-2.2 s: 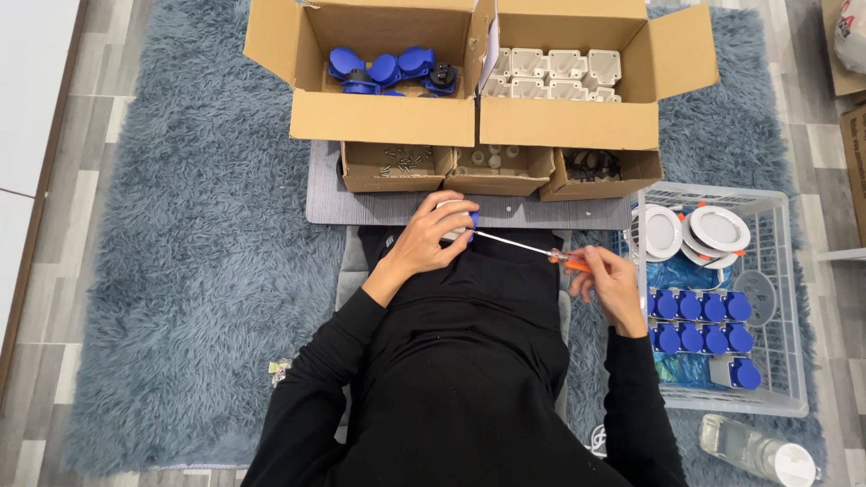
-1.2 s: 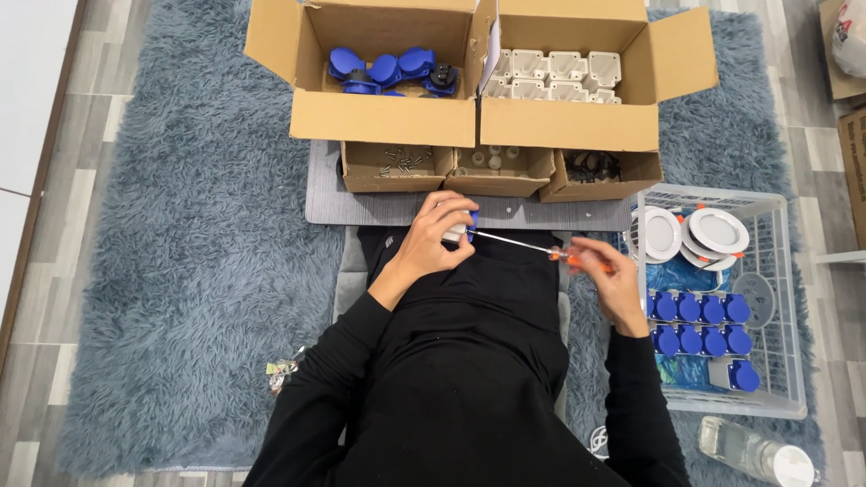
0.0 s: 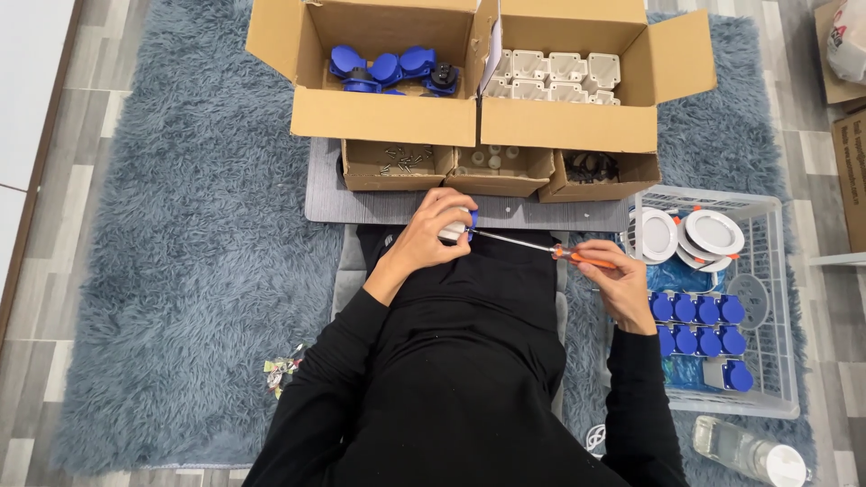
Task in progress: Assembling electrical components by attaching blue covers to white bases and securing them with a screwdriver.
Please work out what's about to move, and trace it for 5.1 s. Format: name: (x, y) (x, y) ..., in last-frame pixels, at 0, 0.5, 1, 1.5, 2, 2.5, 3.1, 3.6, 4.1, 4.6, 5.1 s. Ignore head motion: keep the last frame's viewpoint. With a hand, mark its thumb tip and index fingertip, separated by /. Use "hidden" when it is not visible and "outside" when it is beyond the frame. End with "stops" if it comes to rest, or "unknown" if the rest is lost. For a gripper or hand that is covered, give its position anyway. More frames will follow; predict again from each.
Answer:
orange-handled screwdriver: (555, 250) (555, 252) (555, 252) (556, 252) (554, 254) (552, 255) (554, 259) (566, 257) (573, 253) (570, 244) (566, 243)
left hand: (466, 234)/(470, 225) (467, 234)/(469, 225) (467, 235)/(471, 225) (468, 234)/(470, 225) (467, 234)/(470, 223) (467, 235)/(470, 226) (468, 235)/(472, 225) (477, 227)/(481, 217) (431, 180)/(433, 179) (468, 235)/(467, 201) (473, 235)/(477, 198)
right hand: (578, 263)/(581, 249) (588, 254)/(580, 247) (600, 245)/(577, 245) (581, 264)/(585, 252) (583, 260)/(579, 252) (577, 266)/(578, 244) (575, 272)/(580, 259) (588, 273)/(594, 261) (598, 269)/(603, 255) (606, 265)/(602, 248) (608, 257)/(601, 243)

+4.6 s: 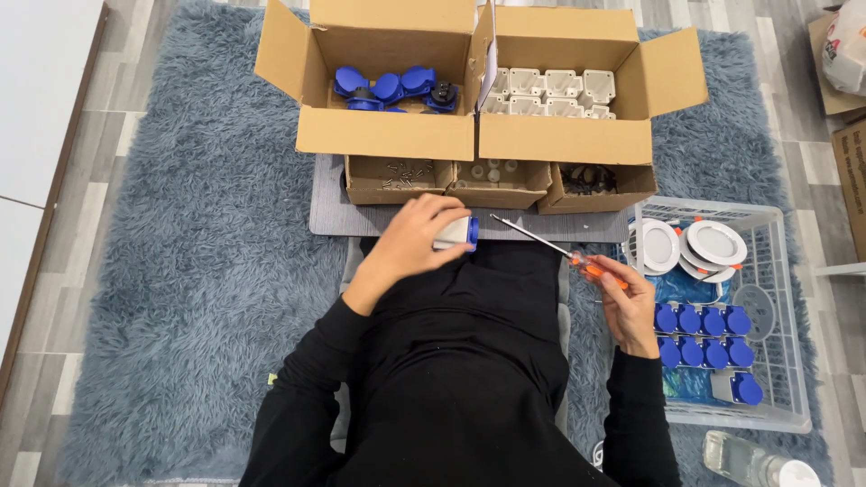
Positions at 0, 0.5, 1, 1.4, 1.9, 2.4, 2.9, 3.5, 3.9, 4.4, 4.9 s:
orange-handled screwdriver: (570, 254) (565, 253) (559, 261) (556, 262) (554, 257) (552, 260) (552, 263) (556, 263) (567, 263) stops
left hand: (468, 245)/(467, 212) (473, 246)/(476, 210) (475, 247)/(475, 232) (470, 242)/(470, 235) (468, 242)/(471, 235) (466, 243)/(474, 236) (463, 245)/(472, 236) (466, 244)/(472, 237) (473, 241)/(475, 230) (479, 243)/(483, 237) (426, 176)/(423, 168)
right hand: (606, 274)/(602, 257) (608, 267)/(601, 253) (605, 267)/(596, 257) (602, 265)/(591, 258) (579, 269)/(582, 255) (582, 263)/(581, 249) (583, 262)/(580, 251) (589, 266)/(583, 259) (600, 268)/(594, 261) (605, 267)/(597, 261) (607, 268)/(600, 259)

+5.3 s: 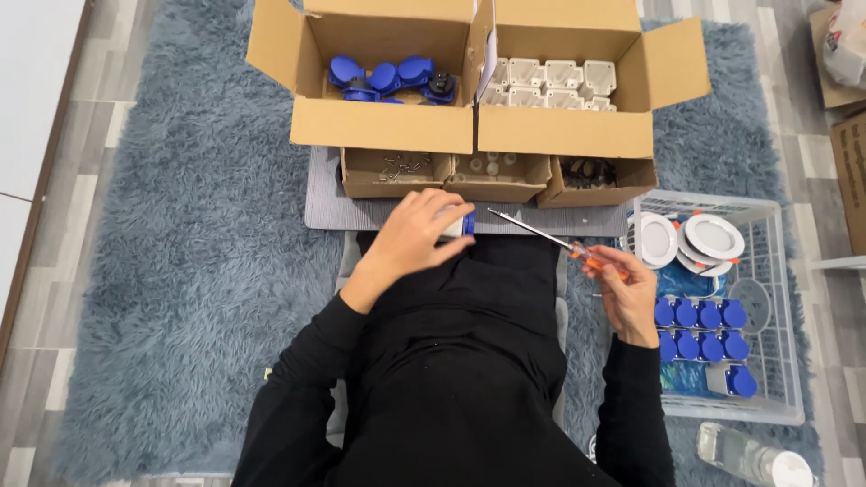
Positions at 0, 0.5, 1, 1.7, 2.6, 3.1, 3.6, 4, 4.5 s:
orange-handled screwdriver: (570, 248) (563, 249) (556, 260) (555, 259) (553, 259) (552, 264) (550, 262) (551, 264) (561, 265)
left hand: (471, 235)/(471, 206) (464, 240)/(471, 211) (472, 242)/(471, 235) (470, 240)/(473, 231) (470, 240)/(473, 232) (467, 240)/(476, 234) (465, 241)/(474, 235) (465, 242)/(473, 235) (473, 237)/(481, 227)
right hand: (608, 265)/(603, 246) (613, 259)/(603, 247) (605, 263)/(594, 256) (605, 261)/(594, 256) (584, 263)/(581, 254) (583, 261)/(576, 255) (583, 257)/(574, 254) (578, 264)/(566, 259) (590, 271)/(582, 260)

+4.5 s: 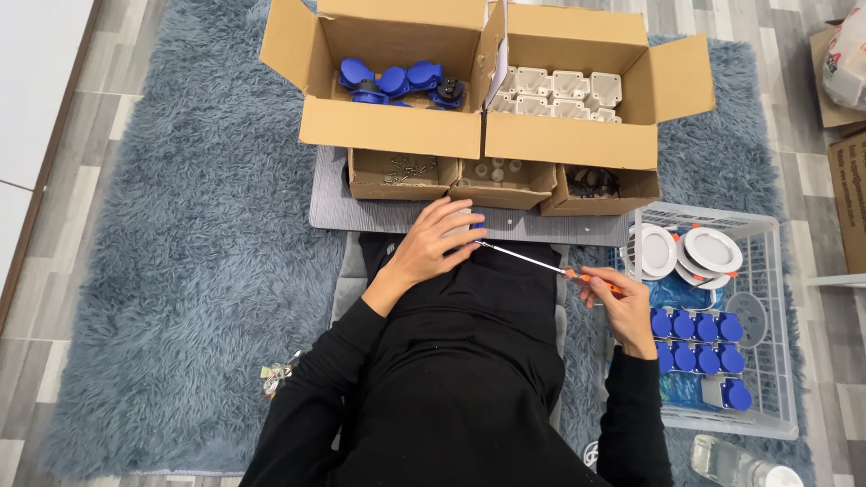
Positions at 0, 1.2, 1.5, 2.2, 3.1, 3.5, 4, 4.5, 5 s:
orange-handled screwdriver: (564, 272) (489, 303) (481, 303) (480, 301) (495, 301) (495, 301) (495, 301) (498, 310) (527, 311)
blue socket cover with hinged lid: (478, 227) (480, 231) (478, 230) (470, 225) (475, 291) (458, 265) (445, 265) (442, 254) (418, 249)
left hand: (479, 241)/(488, 231) (448, 197)/(448, 192) (475, 253)/(497, 222) (477, 252)/(490, 221) (495, 323)/(477, 288) (482, 282)/(456, 260) (432, 245)/(442, 246) (424, 227)/(447, 235) (429, 242)/(417, 227)
right hand: (593, 278)/(585, 268) (486, 315)/(484, 297) (471, 314)/(472, 301) (472, 304)/(474, 301) (497, 270)/(486, 267) (569, 237)/(561, 242) (599, 223)/(587, 210) (503, 323)/(504, 311) (533, 322)/(526, 308)

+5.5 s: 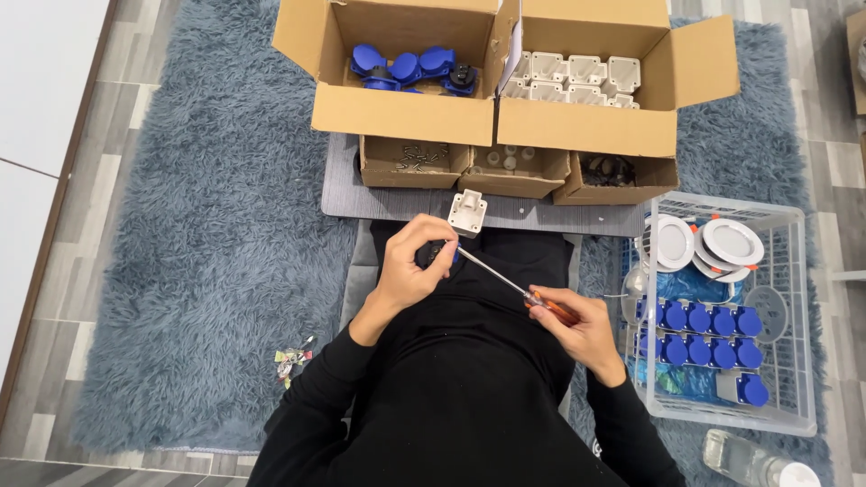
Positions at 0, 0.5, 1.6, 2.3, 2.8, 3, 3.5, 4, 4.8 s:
orange-handled screwdriver: (528, 295) (527, 300) (509, 301) (511, 303) (512, 305) (501, 304) (501, 298) (501, 301) (491, 315)
blue socket cover with hinged lid: (432, 253) (433, 253) (424, 253) (423, 246) (427, 248) (427, 242) stops
left hand: (456, 241)/(458, 241) (457, 240)/(455, 245) (442, 236)/(442, 250) (444, 229)/(441, 239) (447, 237)/(442, 248) (449, 225)/(442, 242) stops
right hand: (534, 310)/(532, 294) (534, 313)/(535, 296) (516, 317)/(513, 298) (515, 317)/(515, 299) (516, 318)/(514, 301) (517, 308)/(497, 309) (508, 309)/(500, 294) (507, 313)/(499, 297) (507, 308)/(490, 332)

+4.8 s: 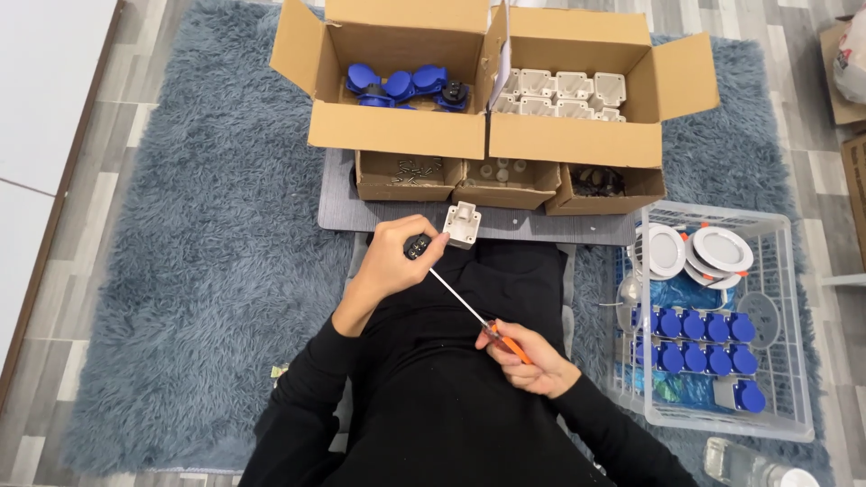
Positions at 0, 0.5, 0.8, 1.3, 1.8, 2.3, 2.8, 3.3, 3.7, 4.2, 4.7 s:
orange-handled screwdriver: (486, 325) (484, 322) (491, 305) (489, 301) (501, 295) stops
blue socket cover with hinged lid: (418, 248) (412, 252) (401, 236) (434, 263) (467, 281) (479, 292) (475, 297) (470, 285) stops
left hand: (444, 232)/(434, 248) (439, 236)/(431, 252) (416, 226)/(415, 228) (458, 285)/(453, 252) (458, 255)/(483, 275) (458, 256)/(486, 296) (460, 258)/(487, 292) (476, 283)/(491, 272) (486, 298)/(483, 244) (476, 285)/(486, 254) (491, 312)/(484, 259)
right hand: (501, 318)/(486, 342) (499, 316)/(483, 338) (503, 318)/(494, 312) (492, 309)/(493, 300) (455, 303)/(473, 251) (516, 296)/(487, 276) (467, 333)/(483, 276) (459, 310)/(482, 257) (491, 286)/(496, 247) (483, 289)/(489, 267) (469, 300)/(487, 260)

